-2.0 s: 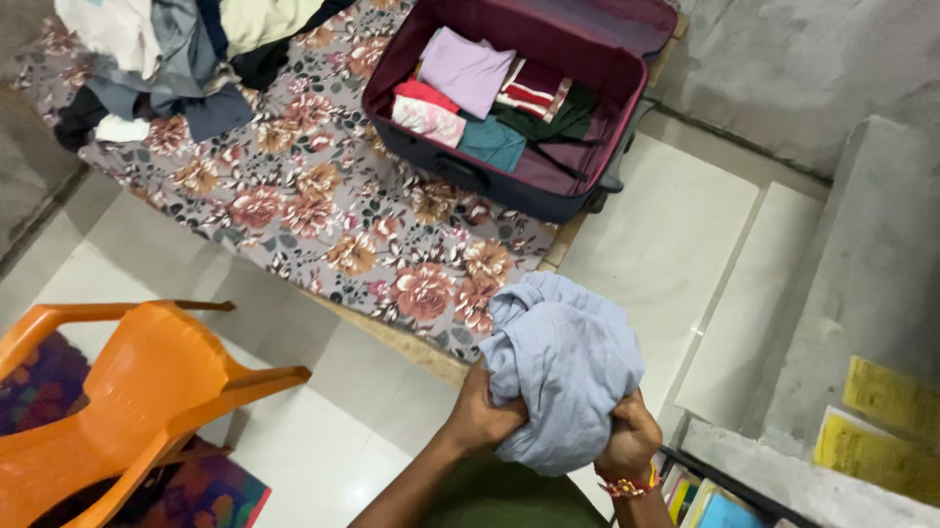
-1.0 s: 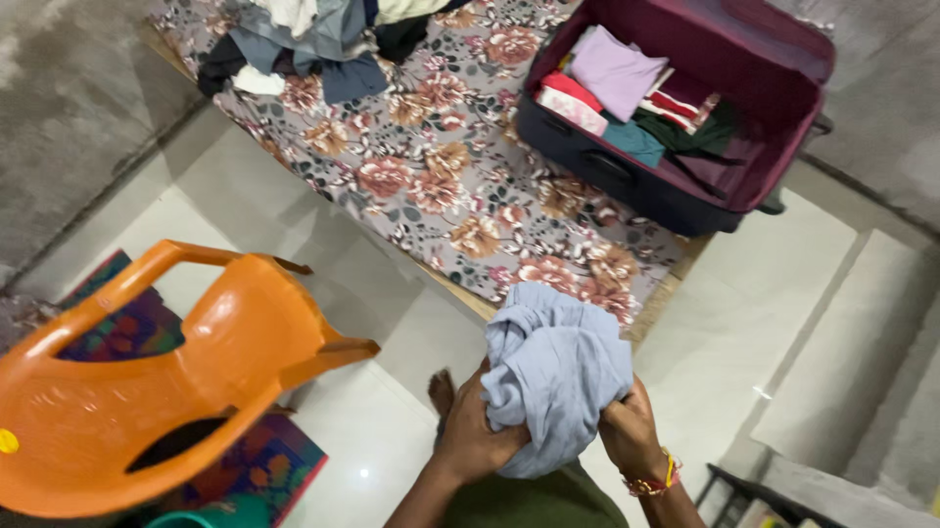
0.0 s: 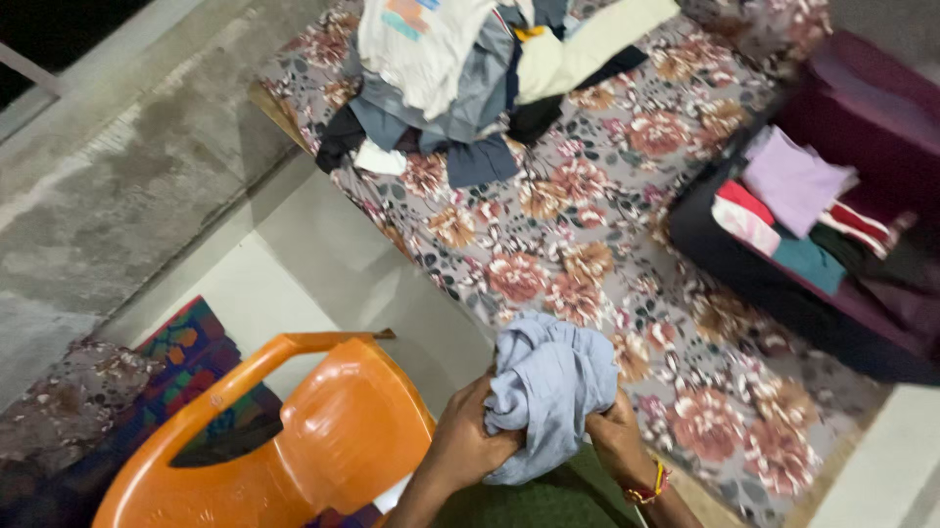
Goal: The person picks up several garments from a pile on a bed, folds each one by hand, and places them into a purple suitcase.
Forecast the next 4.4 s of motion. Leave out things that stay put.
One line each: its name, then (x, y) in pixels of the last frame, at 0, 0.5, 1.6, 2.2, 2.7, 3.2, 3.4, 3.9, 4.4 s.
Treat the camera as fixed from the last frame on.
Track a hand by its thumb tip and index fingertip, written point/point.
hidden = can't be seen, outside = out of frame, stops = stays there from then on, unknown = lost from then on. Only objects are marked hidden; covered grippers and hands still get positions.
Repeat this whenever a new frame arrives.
light blue shirt: (548, 390) (478, 283) (449, 193) (456, 159) (465, 123) (470, 129) (475, 122) (504, 99) (515, 50)
left hand: (523, 428)/(518, 370) (425, 227)/(409, 197) (317, 75)/(310, 45) (313, 25)/(308, 14) outside outside outside outside outside
right hand: (579, 412)/(570, 376) (509, 237)/(507, 205) (418, 128)/(420, 117) (448, 54)/(455, 45) (446, 37)/(452, 31) outside outside outside outside

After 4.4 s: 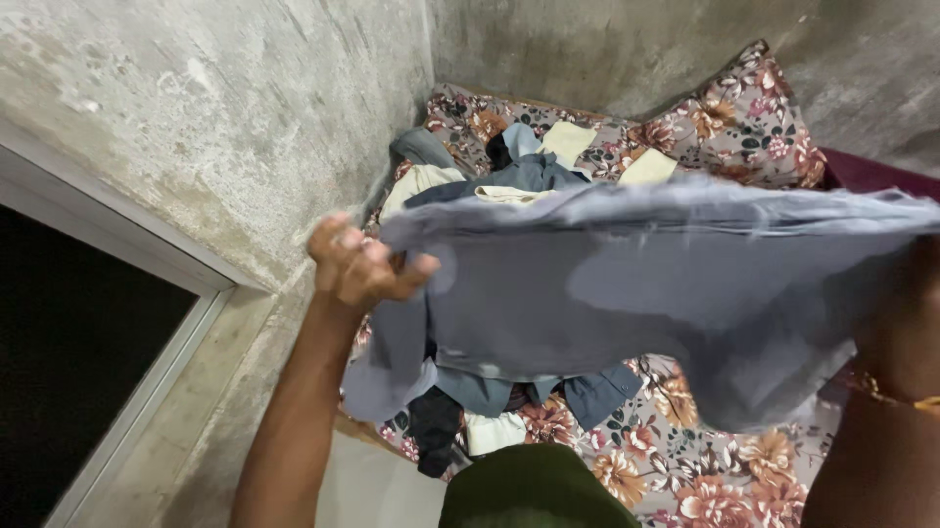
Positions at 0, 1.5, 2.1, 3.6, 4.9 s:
light blue shirt: (632, 279) (646, 139) (541, 215) stops
left hand: (415, 244)/(413, 249) (337, 115)/(340, 102) (411, 420)/(418, 406) outside outside
right hand: (848, 241)/(873, 239) (836, 256)/(859, 225) (606, 472)/(612, 459) outside outside

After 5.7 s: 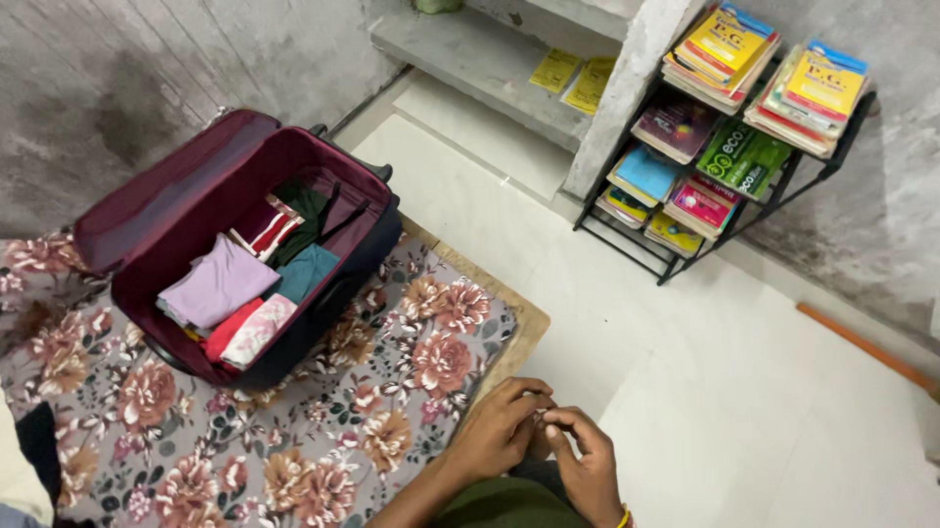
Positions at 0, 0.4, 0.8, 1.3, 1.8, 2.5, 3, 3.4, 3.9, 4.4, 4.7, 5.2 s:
purple, red and brown floral cloth: (267, 229) (267, 229) (267, 229) (267, 229) (267, 229) (267, 229) (267, 229) (267, 229) (267, 229) (291, 212) (282, 205) (258, 137)
left hand: (528, 424)/(548, 407) (631, 338)/(649, 321) (630, 254)/(642, 235) (593, 129)/(599, 107) (530, 80)/(519, 58) (441, 49)/(424, 37) (377, 99)/(368, 90) (348, 200)/(337, 196) (335, 204)/(313, 202) (326, 219)/(299, 213) (315, 206)/(307, 209) (277, 143)/(271, 142)
right hand: (550, 428)/(546, 418) (648, 345)/(640, 340) (642, 265)/(636, 263) (611, 137)/(601, 130) (535, 79)/(526, 77) (439, 51)/(436, 53) (385, 82)/(380, 88) (345, 110)/(339, 116) (329, 117)/(324, 125) (319, 125)/(312, 132) (315, 138)/(308, 144) (296, 142)/(296, 155)

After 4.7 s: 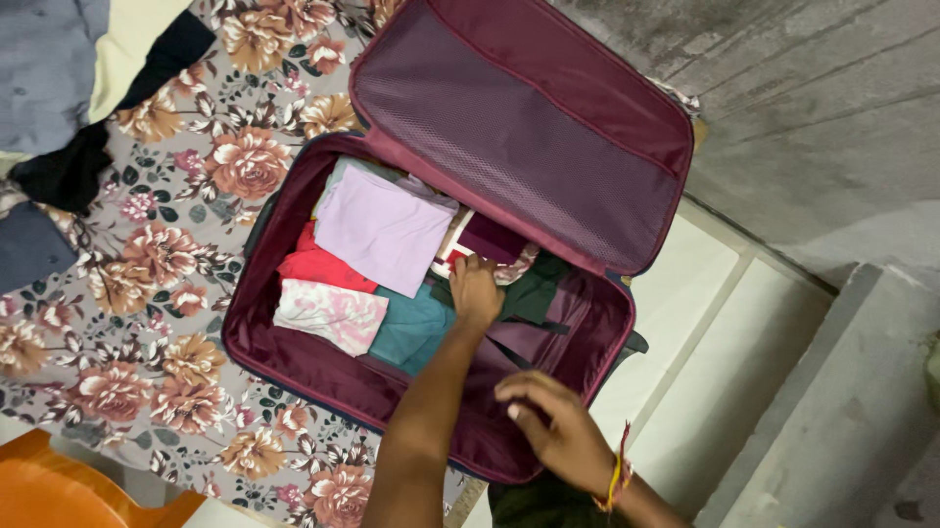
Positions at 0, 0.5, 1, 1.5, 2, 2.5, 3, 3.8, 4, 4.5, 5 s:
purple, red and brown floral cloth: (488, 246) (522, 305) (551, 504) outside outside outside outside outside outside outside outside
left hand: (497, 285)/(494, 270) (502, 348)/(510, 330) outside outside outside outside outside outside outside outside outside
right hand: (514, 412)/(505, 398) (563, 309)/(540, 307) (627, 422)/(565, 402) outside/(588, 519) outside outside outside outside outside outside outside

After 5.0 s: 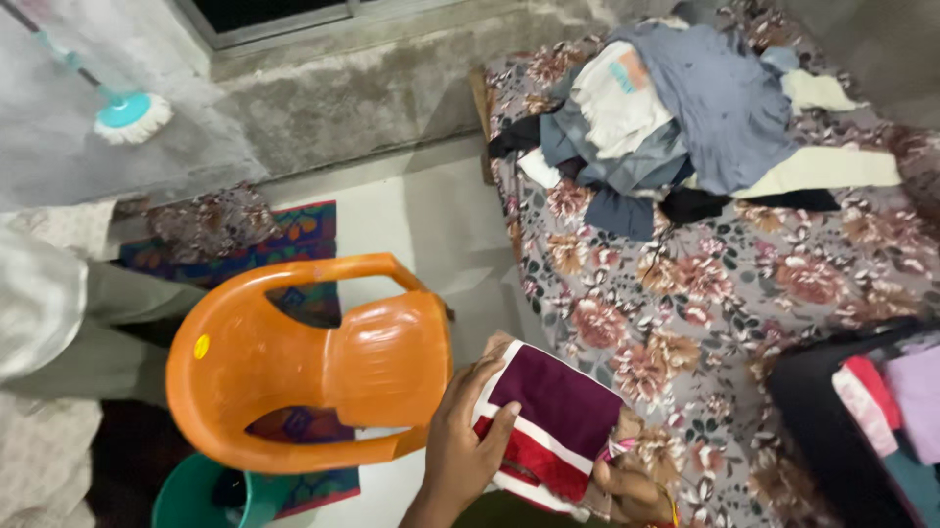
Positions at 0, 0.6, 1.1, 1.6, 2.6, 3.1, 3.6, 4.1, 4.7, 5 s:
purple, red and brown floral cloth: (552, 419) (601, 346) (605, 274) (619, 290) (651, 230) (654, 226) (662, 270) (690, 263) (695, 205) (800, 51)
left hand: (515, 399)/(502, 357) (576, 280)/(565, 206) (570, 149)/(575, 123) (613, 95)/(602, 103) (632, 51)/(634, 59) (648, 55)/(648, 67) (674, 53)/(668, 70) outside/(652, 15) outside outside
right hand: (603, 461)/(580, 429) (636, 331)/(600, 332) (586, 212)/(622, 193) (686, 249)/(669, 234) (663, 170)/(674, 166) (654, 145)/(732, 143) (709, 209)/(710, 208) (793, 275)/(822, 275) (819, 195)/(831, 190) outside

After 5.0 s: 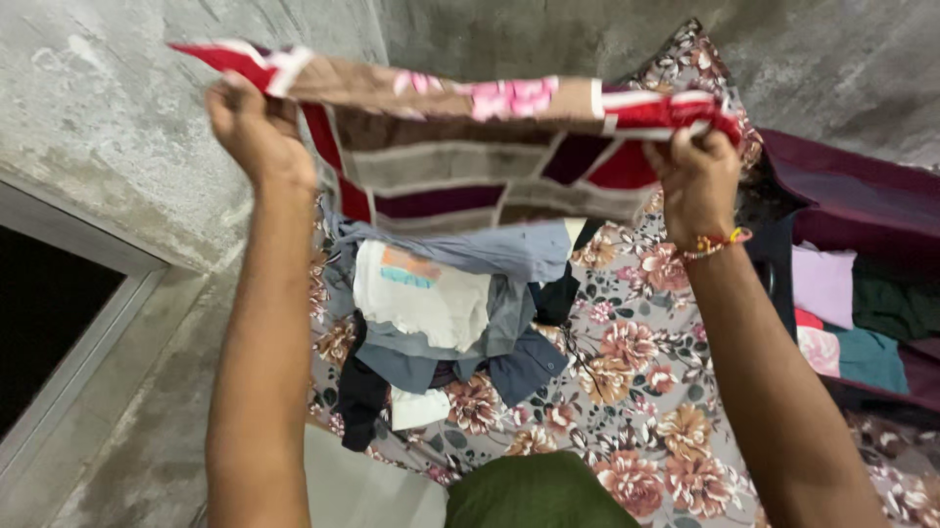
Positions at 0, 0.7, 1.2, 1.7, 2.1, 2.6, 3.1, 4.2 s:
purple, red and brown floral cloth: (477, 139) (450, 214) stops
left hand: (238, 80)/(246, 86) (399, 394)/(396, 396) (503, 407)/(506, 402) (654, 497)/(664, 478) outside outside outside outside
right hand: (672, 144)/(676, 134) (595, 416)/(591, 416) (664, 458)/(645, 449) outside/(724, 501) outside outside outside outside

